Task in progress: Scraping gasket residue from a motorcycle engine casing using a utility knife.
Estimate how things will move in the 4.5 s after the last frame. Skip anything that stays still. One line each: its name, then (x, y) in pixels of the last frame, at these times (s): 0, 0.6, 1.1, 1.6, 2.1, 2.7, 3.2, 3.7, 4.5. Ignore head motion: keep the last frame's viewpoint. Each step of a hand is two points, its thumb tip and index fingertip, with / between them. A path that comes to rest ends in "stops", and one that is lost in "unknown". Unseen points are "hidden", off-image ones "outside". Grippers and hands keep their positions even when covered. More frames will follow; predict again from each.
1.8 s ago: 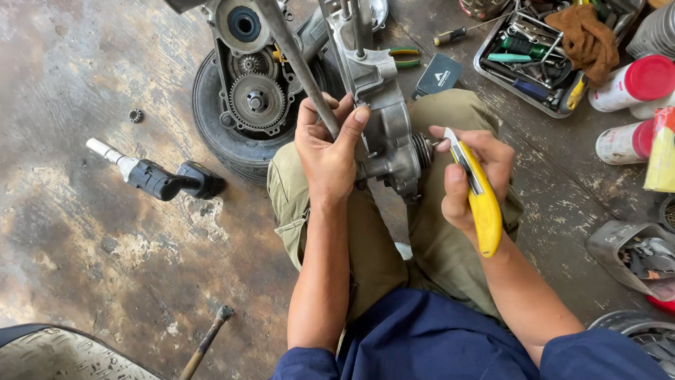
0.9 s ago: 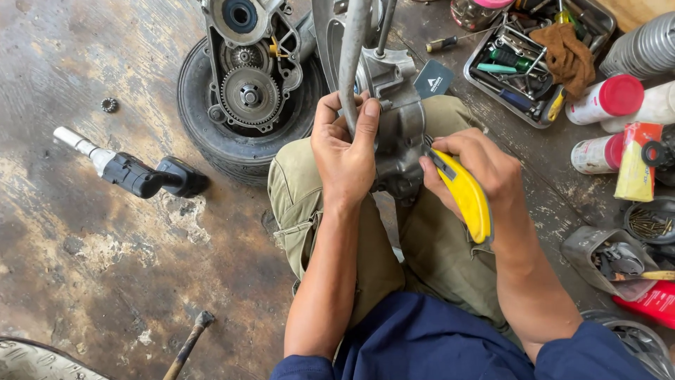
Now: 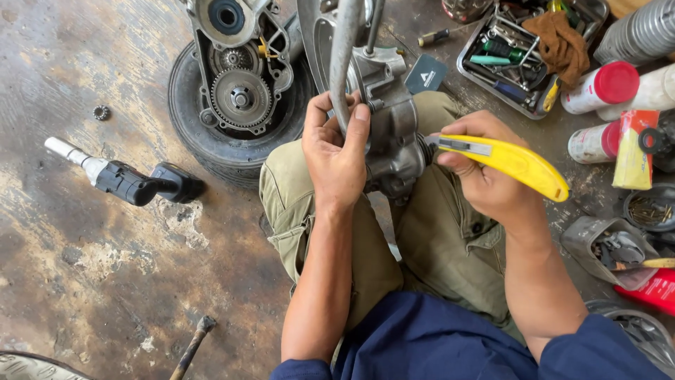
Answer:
yellow utility knife: (503, 160) (477, 165) (503, 142) (502, 155) (501, 165) (489, 150) (581, 119) (522, 144) (542, 137)
grey metal engine casing with kick-start lever: (384, 118) (382, 119) (383, 118) (385, 117) (385, 119) (396, 118) (457, 100) (422, 125) (400, 120)
left hand: (362, 110)/(350, 102) (362, 112)/(350, 98) (363, 112)/(351, 98) (361, 112)/(351, 99) (358, 110)/(350, 100) (370, 112)/(356, 99) (413, 79)/(420, 30) (382, 97)/(370, 53) (420, 179)/(389, 122)
right hand: (436, 156)/(446, 135) (420, 158)/(426, 137) (435, 149)/(436, 130) (440, 150)/(453, 128) (446, 151)/(461, 135) (447, 133)/(458, 118) (557, 104)/(543, 81) (492, 127)/(486, 115) (496, 125)/(496, 111)

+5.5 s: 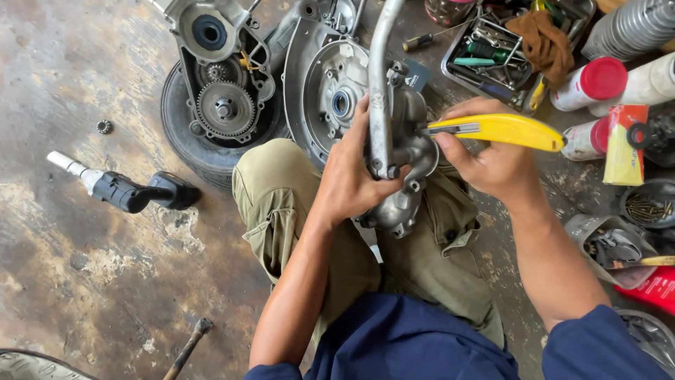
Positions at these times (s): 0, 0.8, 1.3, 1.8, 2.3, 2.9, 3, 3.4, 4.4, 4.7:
yellow utility knife: (497, 129) (467, 138) (474, 131) (479, 115) (479, 110) (471, 99) (471, 102) (476, 105) (452, 109) (455, 119)
right hand: (439, 138)/(454, 120) (422, 129)/(440, 114) (424, 125)/(445, 110) (427, 128)/(440, 109) (433, 137)/(434, 115) (431, 134)/(433, 111) (428, 128)/(436, 113) (436, 134)/(433, 110) (422, 128)/(418, 110) (423, 130)/(419, 109)

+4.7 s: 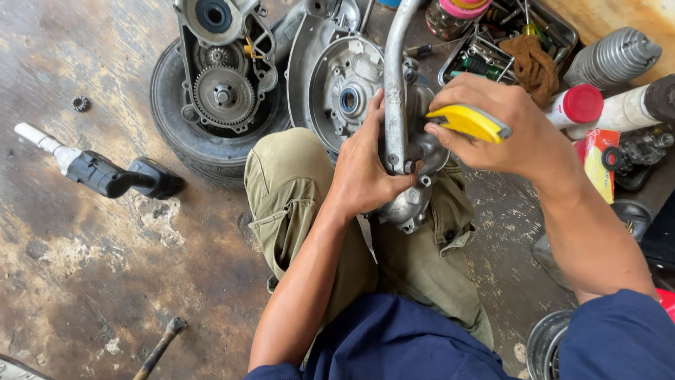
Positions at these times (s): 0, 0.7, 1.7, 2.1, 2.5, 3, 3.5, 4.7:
yellow utility knife: (468, 121) (557, 94) (468, 133) (468, 138) (471, 146) (479, 151) (458, 143) (423, 148)
grey metal engine casing with kick-start lever: (382, 112) (388, 115) (403, 136) (403, 136) (401, 138) (401, 134) (399, 135) (372, 120)
left hand: (415, 172)/(391, 97) (406, 168)/(383, 108) (406, 176)/(376, 129) (408, 178)/(377, 131) (401, 185)/(365, 137) (393, 189)/(363, 143) (390, 171)/(363, 123) (357, 133)/(331, 106)
right hand: (435, 131)/(434, 110) (512, 79)/(522, 51) (455, 114)/(457, 86) (457, 121)/(456, 94) (457, 130)/(459, 101) (462, 132)/(466, 106) (443, 123)/(444, 99) (408, 136)/(405, 118)

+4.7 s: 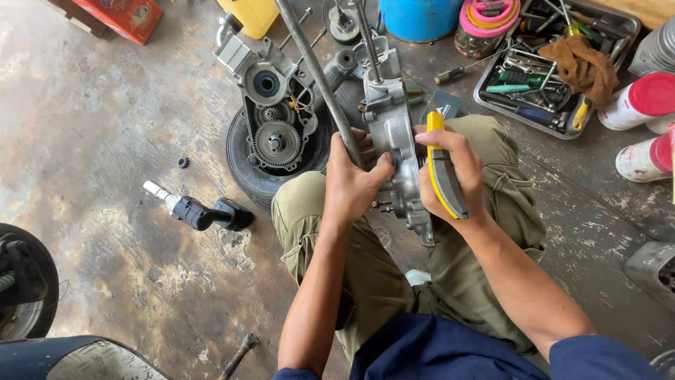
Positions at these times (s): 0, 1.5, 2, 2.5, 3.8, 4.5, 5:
yellow utility knife: (443, 167) (430, 183) (430, 184) (431, 187) (485, 122) (456, 127) (483, 107)
grey metal engine casing with kick-start lever: (394, 146) (383, 154) (385, 153) (387, 149) (414, 128) (420, 130) (434, 111)
left hand: (386, 159)/(362, 139) (352, 143)/(354, 132) (355, 142)/(357, 136) (356, 140)/(359, 136) (328, 135)/(352, 155) (354, 135)/(372, 156) (342, 126)/(348, 120)
right hand: (428, 156)/(417, 142) (419, 168)/(412, 161) (423, 166)/(412, 161) (419, 169)/(412, 161) (468, 106)/(467, 110) (435, 115)/(447, 120) (451, 95)/(489, 79)

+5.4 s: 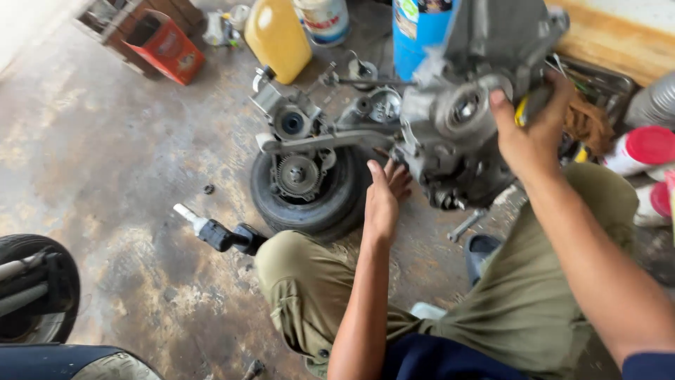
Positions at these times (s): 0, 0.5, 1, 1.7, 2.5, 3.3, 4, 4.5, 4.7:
yellow utility knife: (532, 104) (539, 117) (549, 119) (542, 120) (536, 125) (544, 120) stops
grey metal engine casing with kick-start lever: (471, 111) (480, 118) (458, 126) (459, 134) (459, 138) (463, 131) stops
left hand: (369, 166)/(396, 157) (364, 172)/(408, 156) (320, 201)/(339, 183) (395, 217)/(400, 212) (414, 190)/(426, 194) (361, 192)/(367, 180) (408, 188)/(405, 179) (388, 193)/(374, 177) (388, 197)/(374, 181)
right hand: (497, 96)/(543, 72) (503, 106)/(549, 81) (475, 144)/(550, 84) (467, 147)/(528, 89) (466, 147)/(524, 96) (474, 146)/(530, 95) (475, 149)/(526, 98) (477, 149)/(534, 97) (477, 147)/(534, 94)

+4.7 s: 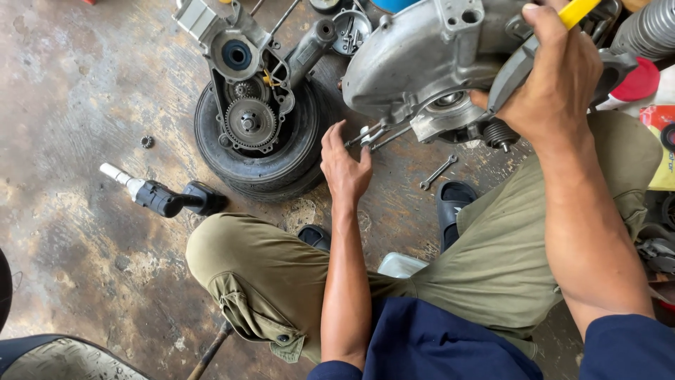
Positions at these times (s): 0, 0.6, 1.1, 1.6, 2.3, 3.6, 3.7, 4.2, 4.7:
yellow utility knife: (535, 46) (530, 57) (536, 45) (513, 58) (502, 68) (510, 64) stops
grey metal engine casing with kick-start lever: (445, 65) (448, 64) (447, 59) (429, 83) (419, 84) (418, 82) stops
left hand: (359, 145)/(343, 127) (362, 140)/(372, 147) (354, 142)/(363, 138) (337, 134)/(332, 109) (378, 136)/(364, 117) (393, 136)/(384, 119) (392, 136)/(383, 130) (396, 139)/(371, 129) (373, 128)/(347, 128)
right hand: (458, 83)/(533, 8) (452, 79)/outside (464, 72)/outside (440, 90)/(501, 24) (428, 101)/(481, 40) (432, 100)/(495, 32) (431, 99)/(497, 30) (431, 101)/(498, 33) (429, 96)/(497, 31)

